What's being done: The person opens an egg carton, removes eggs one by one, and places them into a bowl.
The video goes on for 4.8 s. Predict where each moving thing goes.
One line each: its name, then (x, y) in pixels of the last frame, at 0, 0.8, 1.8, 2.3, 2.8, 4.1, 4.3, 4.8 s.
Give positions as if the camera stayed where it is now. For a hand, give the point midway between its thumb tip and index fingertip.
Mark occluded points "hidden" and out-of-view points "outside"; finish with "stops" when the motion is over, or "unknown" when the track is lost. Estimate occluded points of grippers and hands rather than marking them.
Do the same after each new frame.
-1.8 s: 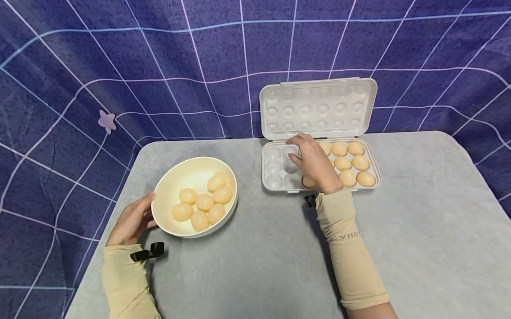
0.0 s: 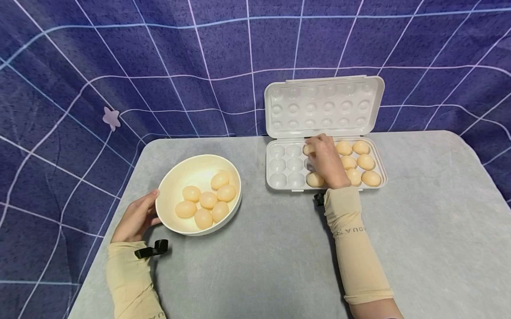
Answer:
light brown egg: (310, 150) (310, 149) (295, 143) (264, 144) (234, 152) (208, 172) (206, 174) (205, 179)
right hand: (303, 148) (304, 148) (287, 143) (256, 146) (227, 153) (200, 172) (198, 174) (198, 177)

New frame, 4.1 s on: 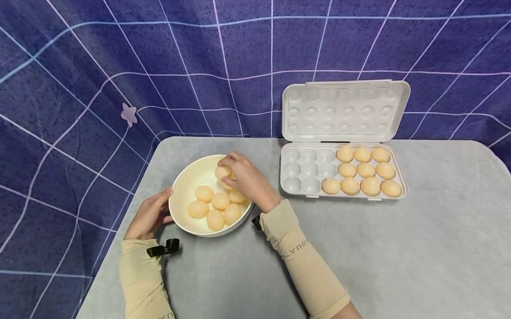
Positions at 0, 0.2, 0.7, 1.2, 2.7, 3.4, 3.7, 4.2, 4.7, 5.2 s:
right hand: (215, 173) (212, 175) (212, 178) (213, 177) (270, 168) (307, 169) (318, 172) (326, 183) (324, 184) (324, 179)

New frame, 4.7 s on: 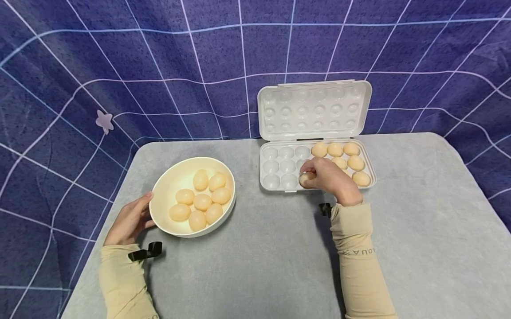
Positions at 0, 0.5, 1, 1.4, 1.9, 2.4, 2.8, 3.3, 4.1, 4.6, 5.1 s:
light brown egg: (307, 179) (305, 176) (288, 168) (258, 168) (226, 184) (217, 197) (217, 198) (219, 203) stops
right hand: (299, 180) (299, 174) (280, 168) (250, 169) (217, 185) (210, 199) (214, 202) (214, 200) (230, 184) (260, 174) (288, 165)

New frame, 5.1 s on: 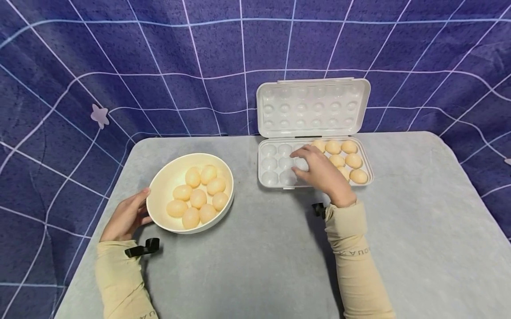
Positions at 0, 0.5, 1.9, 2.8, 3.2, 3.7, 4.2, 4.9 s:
light brown egg: (319, 162) (320, 162) (318, 162) (301, 157) (278, 156) (262, 157) (241, 164) (221, 176)
right hand: (287, 163) (309, 161) (314, 160) (294, 151) (271, 152) (253, 155) (232, 162) (213, 175)

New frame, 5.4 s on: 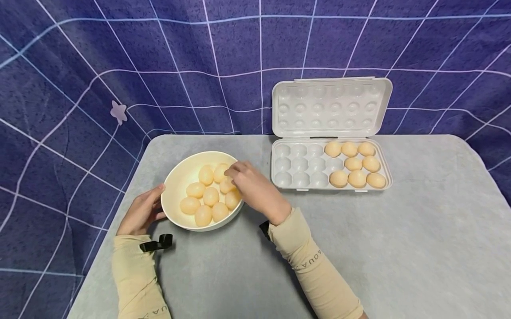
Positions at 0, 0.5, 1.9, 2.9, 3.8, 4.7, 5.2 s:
right hand: (224, 177) (225, 180) (247, 174) (299, 166) (329, 170) (331, 173) (327, 167)

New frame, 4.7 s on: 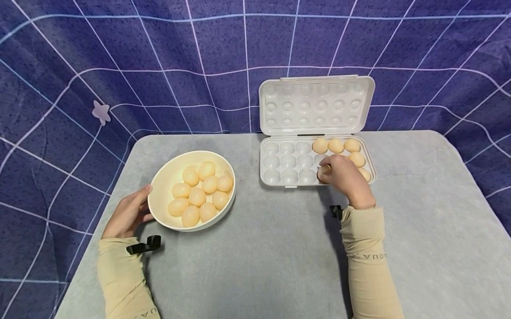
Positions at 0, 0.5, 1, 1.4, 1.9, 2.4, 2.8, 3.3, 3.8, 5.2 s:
light brown egg: (324, 174) (322, 166) (294, 159) (271, 156) (250, 161) (234, 164) (223, 169) (219, 173) stops
right hand: (318, 170) (314, 164) (285, 158) (262, 156) (241, 160) (224, 164) (213, 169) (212, 174) (212, 175) (257, 155)

